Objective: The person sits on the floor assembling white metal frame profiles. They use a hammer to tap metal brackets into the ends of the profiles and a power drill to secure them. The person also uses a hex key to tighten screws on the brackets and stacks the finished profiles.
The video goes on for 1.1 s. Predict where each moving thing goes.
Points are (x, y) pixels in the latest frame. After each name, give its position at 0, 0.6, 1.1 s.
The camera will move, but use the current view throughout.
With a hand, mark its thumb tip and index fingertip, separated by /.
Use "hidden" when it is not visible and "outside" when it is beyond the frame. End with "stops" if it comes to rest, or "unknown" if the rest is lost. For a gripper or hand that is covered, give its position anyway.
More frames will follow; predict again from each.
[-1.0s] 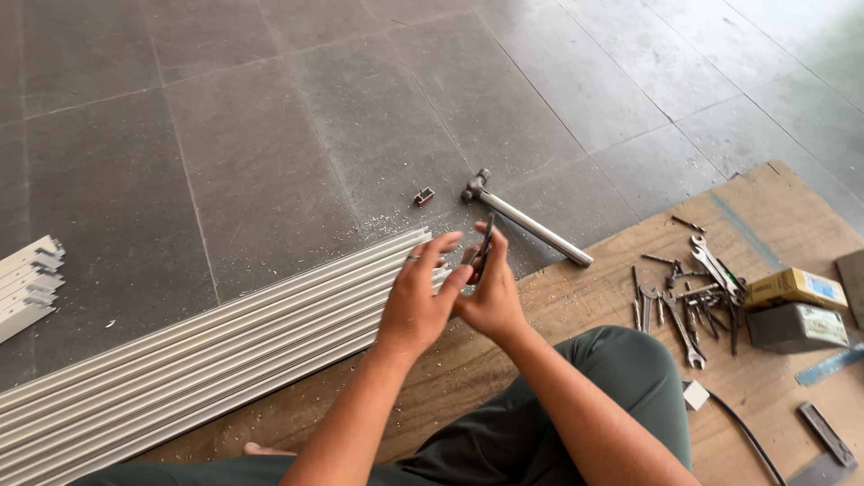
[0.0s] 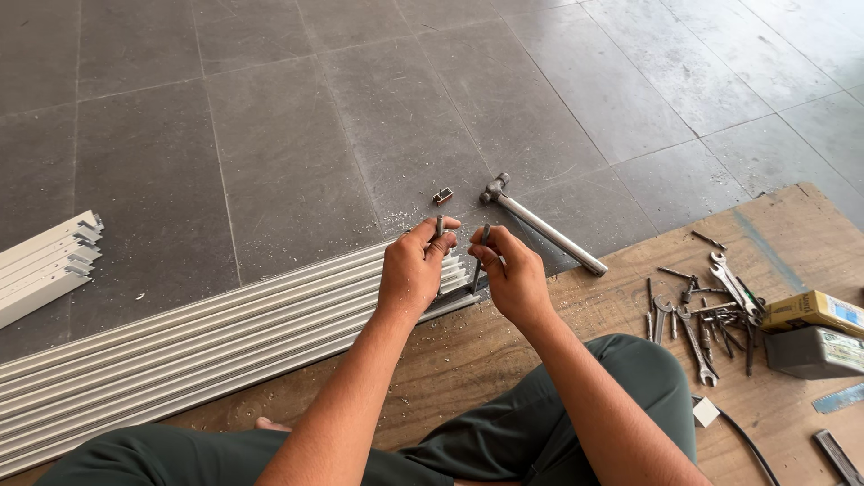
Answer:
left hand: (454, 234)/(455, 226) (453, 219)/(460, 230) (450, 214)/(458, 227)
right hand: (478, 246)/(478, 240) (490, 209)/(473, 217) (481, 213)/(467, 221)

